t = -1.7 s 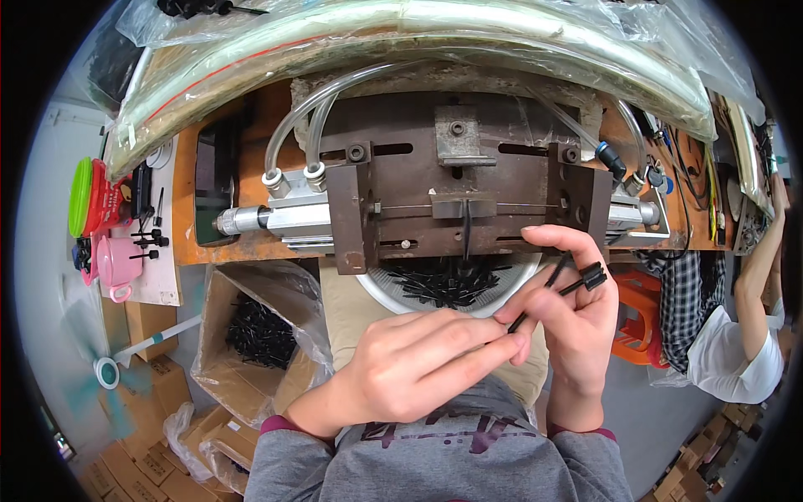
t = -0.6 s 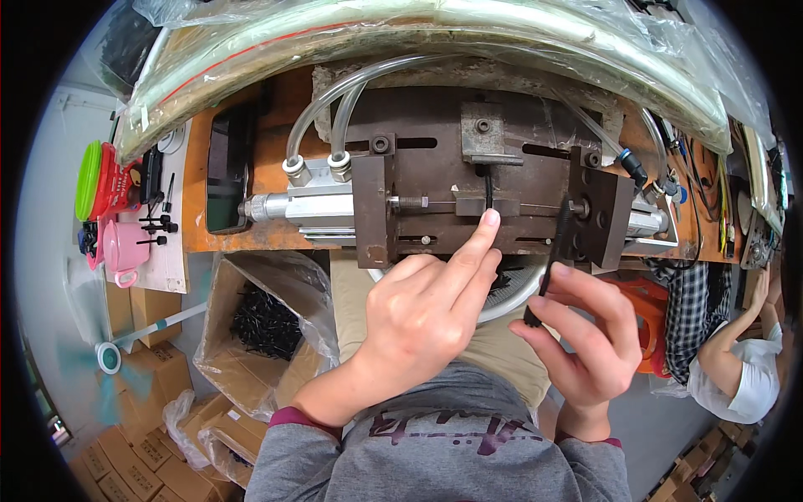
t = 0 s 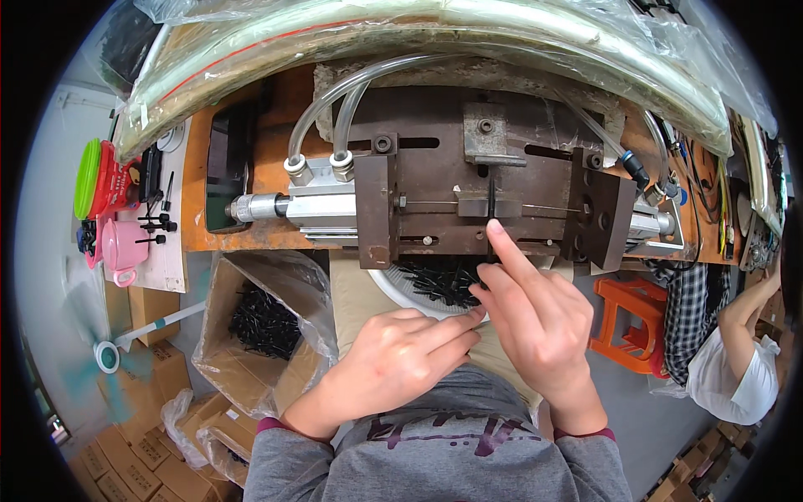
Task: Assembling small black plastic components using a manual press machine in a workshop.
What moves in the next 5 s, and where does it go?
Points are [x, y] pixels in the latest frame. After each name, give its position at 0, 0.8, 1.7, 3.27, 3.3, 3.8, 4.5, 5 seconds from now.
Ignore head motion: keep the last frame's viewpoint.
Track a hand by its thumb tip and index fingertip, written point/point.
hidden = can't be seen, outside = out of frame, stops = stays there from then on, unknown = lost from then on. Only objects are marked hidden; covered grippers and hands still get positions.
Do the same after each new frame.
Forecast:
bunch of black mascara wands: hidden hidden outside [456, 262] [458, 263] [472, 264] [362, 292] [387, 280]
black mascara wand: hidden hidden hidden [467, 264] [471, 265] [480, 257] [488, 190] [491, 193]
black mascara wand: hidden hidden hidden hidden hidden hidden [379, 287] [405, 278]
left hand: [462, 359]/[471, 331] [481, 373]/[479, 344] [477, 364]/[479, 340] [464, 254]/[504, 269] [469, 257]/[506, 270] [476, 271]/[512, 264] [393, 302]/[431, 283] [420, 289]/[456, 269]
right hand: [489, 289]/[497, 273] [569, 87]/[578, 63] outside [490, 342]/[478, 316] [491, 342]/[480, 316] [499, 328]/[490, 302] [500, 290]/[495, 260] [481, 339]/[469, 305]

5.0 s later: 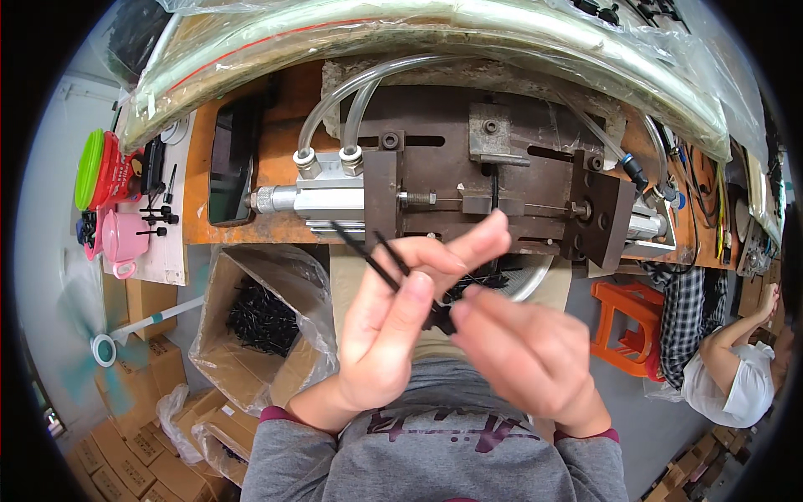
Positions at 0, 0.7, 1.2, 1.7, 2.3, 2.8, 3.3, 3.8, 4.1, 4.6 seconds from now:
bunch of black mascara wands: [391, 274] [373, 282] [437, 220] [495, 194] [493, 187] [492, 187] hidden hidden hidden hidden
black mascara wand: [409, 272] [493, 189] [494, 204] hidden hidden hidden hidden hidden hidden hidden
bunch of black mascara wands: hidden hidden hidden outside outside outside outside hidden [506, 212] [463, 252]
left hand: [424, 283]/[459, 264] [439, 325]/[428, 225] [427, 311]/[420, 251] [482, 287]/[487, 262] [482, 276]/[487, 255] [481, 275]/[486, 254] [501, 350]/[502, 316] [539, 340]/[552, 283] [522, 270]/[531, 187] [475, 251]/[518, 237]
right hand: [481, 336]/[471, 301] [500, 289]/[497, 265] [583, 161]/[589, 115] outside [571, 0]/outside [607, 8]/outside [644, 4]/outside unknown

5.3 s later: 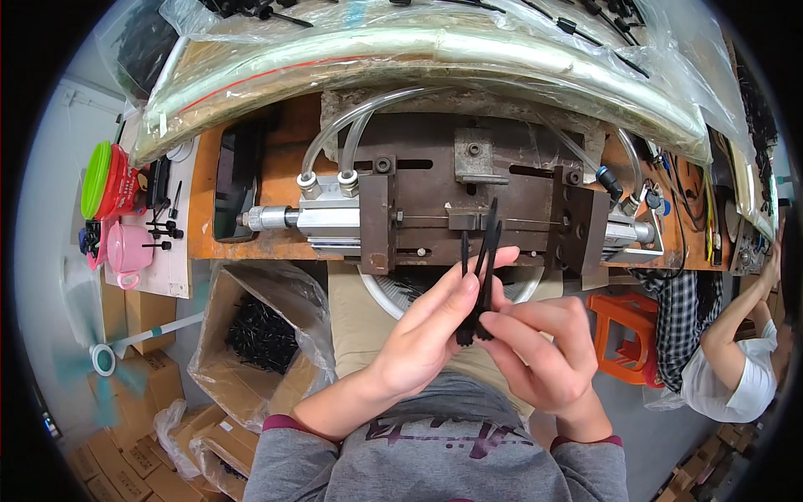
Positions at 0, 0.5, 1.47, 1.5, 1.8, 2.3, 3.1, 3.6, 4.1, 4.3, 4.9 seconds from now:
bunch of black mascara wands: [479, 276] [374, 300] [385, 284] [377, 280] [389, 272] [437, 303] [447, 303] [424, 296] [380, 288] [375, 283] [425, 278]
black mascara wand: [488, 270] [478, 209] hidden hidden hidden hidden hidden hidden hidden hidden hidden
black mascara wand: hidden hidden [472, 265] [483, 261] [485, 257] [511, 271] [496, 264] [470, 259] [474, 208] [476, 208] [477, 244]
black mascara wand: hidden hidden hidden hidden hidden hidden hidden hidden [379, 320] [377, 316] [424, 305]
left hand: [471, 277]/[502, 253] [386, 308]/[420, 313] [413, 289]/[438, 254] [410, 290]/[435, 252] [414, 283]/[437, 265] [475, 322]/[467, 291] [488, 326]/[481, 282] [474, 323]/[462, 268] [412, 347]/[412, 247] [296, 323]/[415, 248] [342, 266]/[466, 248]
right hand: [495, 337]/[496, 316] [482, 296]/[479, 272] [482, 336]/[478, 310] [487, 327]/[485, 303] [483, 288]/[486, 274] [495, 292]/[507, 267] [496, 295]/[503, 253] [475, 324]/[482, 297] [479, 296]/[480, 269] [483, 299]/[482, 273] [459, 373]/[446, 351]

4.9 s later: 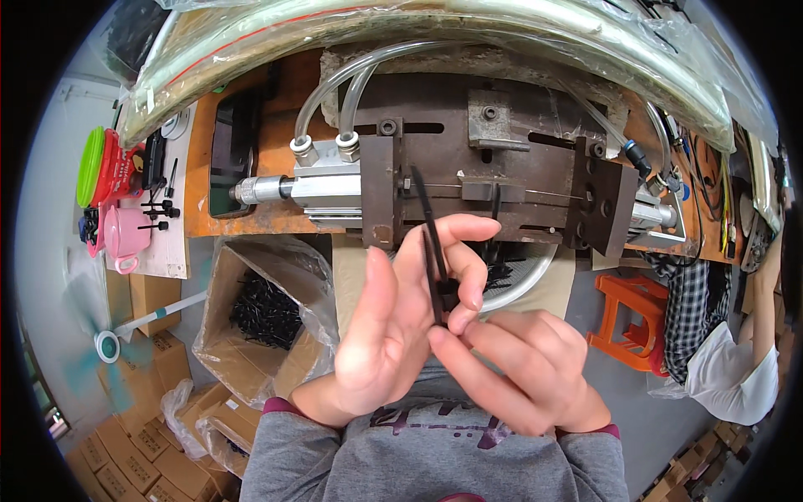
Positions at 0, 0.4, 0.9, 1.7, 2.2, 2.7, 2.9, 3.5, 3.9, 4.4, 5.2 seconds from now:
bunch of black mascara wands: [434, 251] [432, 233] [465, 236] [492, 185] [492, 173] [473, 329] hidden hidden hidden hidden hidden
black mascara wand: [433, 282] [492, 231] [492, 175] hidden hidden hidden hidden hidden hidden hidden hidden
left hand: [336, 237]/[480, 219] [456, 318]/[443, 199] [447, 328]/[439, 260] [481, 271]/[487, 245] [482, 260]/[489, 240] [463, 342]/[470, 316] [432, 304]/[437, 275] [421, 309]/[430, 293] [418, 311]/[427, 295] [426, 309]/[432, 294] [455, 309]/[444, 298]
right hand: [469, 358]/[456, 334] [495, 293]/[498, 266] [503, 273]/[499, 250] [490, 329]/[485, 309] [489, 331]/[501, 317] [487, 310]/[491, 310] [464, 296]/[468, 294] [456, 266]/[450, 245] [476, 311]/[479, 292] [463, 314]/[466, 299] outside

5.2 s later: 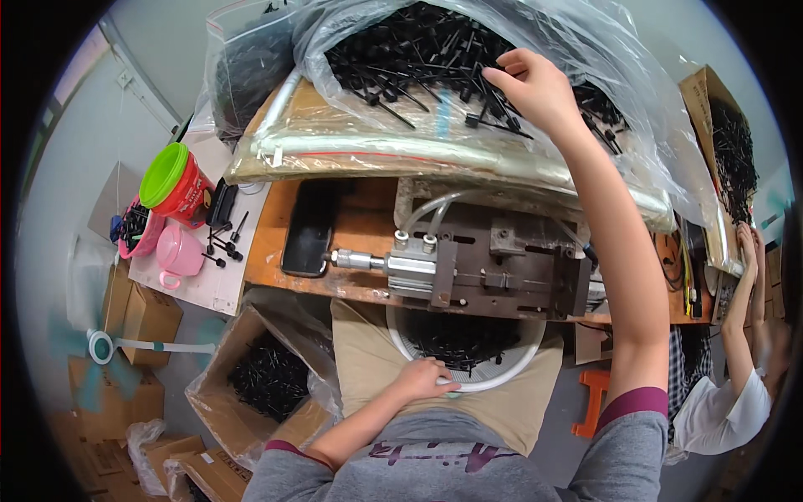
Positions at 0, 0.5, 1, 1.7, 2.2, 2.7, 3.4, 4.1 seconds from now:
handful of black mascara wands: hidden [450, 71] [504, 94] [534, 116] [547, 132] [541, 126] [582, 115] [573, 115]
left hand: [456, 389]/[445, 381] [460, 390]/[450, 382] [458, 387]/[449, 381] [455, 386]/[447, 382] [455, 385]/[446, 382] [455, 385]/[447, 382] [454, 386]/[448, 379] [301, 233]/[288, 217]
right hand: [481, 76]/[501, 64] [435, 81]/[457, 60] [507, 108]/[501, 85] [545, 122]/[528, 105] [561, 138]/[551, 118] [547, 136]/[545, 117] [573, 109]/[574, 114] [578, 112]/[574, 102]

